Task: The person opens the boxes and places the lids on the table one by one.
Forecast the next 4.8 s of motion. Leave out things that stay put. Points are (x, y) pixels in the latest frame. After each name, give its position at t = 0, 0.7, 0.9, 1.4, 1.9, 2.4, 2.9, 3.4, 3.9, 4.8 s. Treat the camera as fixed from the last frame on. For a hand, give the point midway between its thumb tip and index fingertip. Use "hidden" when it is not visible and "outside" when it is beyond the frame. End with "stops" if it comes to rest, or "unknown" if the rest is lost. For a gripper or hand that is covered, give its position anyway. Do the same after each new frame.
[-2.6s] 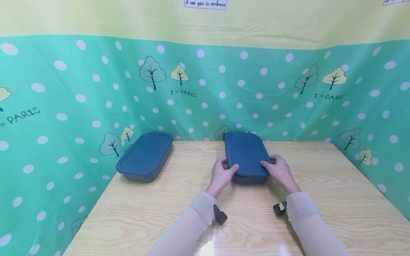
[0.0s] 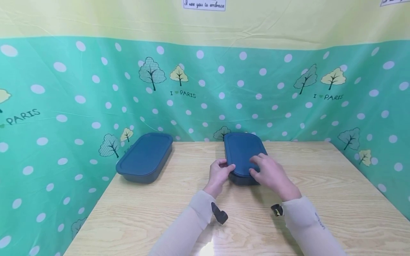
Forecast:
right hand: (248, 167) (245, 175) (245, 176) (246, 177) (245, 178) (244, 178) (244, 178) (245, 178) (245, 177) (247, 174)

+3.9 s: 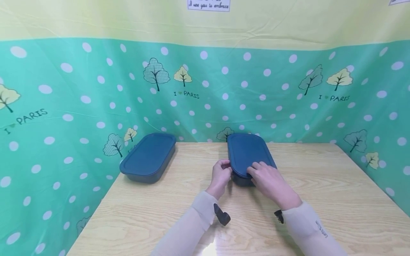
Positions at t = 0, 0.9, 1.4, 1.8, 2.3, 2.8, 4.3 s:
right hand: (249, 178) (250, 175) (251, 175) (252, 174) (253, 174) (254, 173) (258, 168)

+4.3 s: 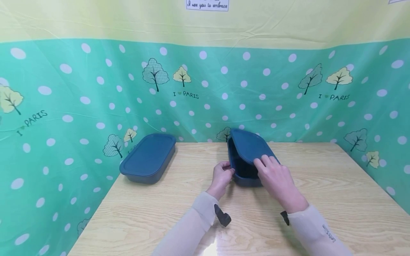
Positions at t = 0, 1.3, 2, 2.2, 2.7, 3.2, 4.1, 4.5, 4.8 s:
dark blue plastic lid: (254, 148) (255, 144) (257, 141) (257, 141) (258, 139) (259, 138) (265, 138) (267, 137) (269, 137)
right hand: (257, 168) (263, 164) (266, 161) (268, 160) (270, 158) (271, 157) (277, 154) (280, 152) (284, 152)

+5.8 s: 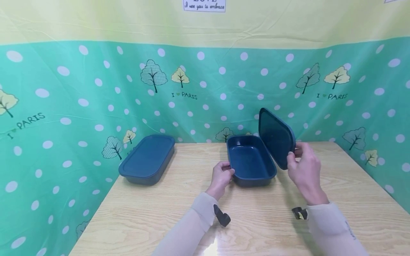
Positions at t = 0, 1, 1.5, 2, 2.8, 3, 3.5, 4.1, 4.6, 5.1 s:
dark blue plastic lid: (276, 138) (282, 138) (284, 139) (287, 140) (291, 142) (292, 143) (295, 145) (297, 148) (298, 150) (298, 151)
right hand: (293, 150) (302, 150) (305, 151) (309, 154) (313, 158) (314, 158) (317, 160) (318, 163) (319, 165) (319, 167)

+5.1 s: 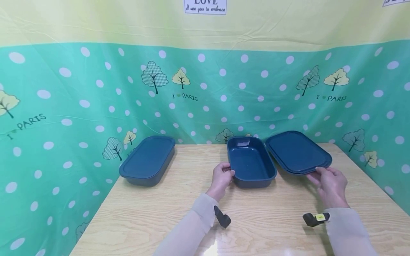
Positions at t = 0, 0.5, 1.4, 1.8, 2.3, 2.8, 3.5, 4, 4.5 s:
dark blue plastic lid: (298, 152) (298, 154) (297, 156) (297, 157) (296, 158) (296, 159) (295, 159) stops
right hand: (319, 168) (318, 169) (317, 171) (318, 172) (318, 173) (318, 174) (317, 174) (319, 176) (320, 177)

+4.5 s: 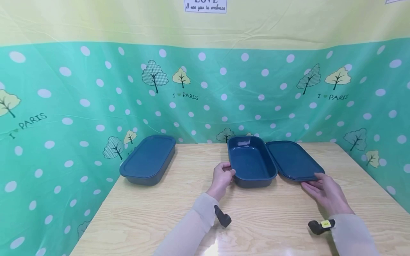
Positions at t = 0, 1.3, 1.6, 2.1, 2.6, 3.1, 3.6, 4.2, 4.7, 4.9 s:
left hand: (232, 169) (232, 169) (232, 169) (231, 167) (230, 167) (223, 168) (217, 167) (211, 167) (202, 167) (200, 167)
right hand: (321, 176) (320, 178) (318, 176) (312, 173) (297, 169) (288, 165) (276, 162) (259, 160) (248, 159) (244, 158)

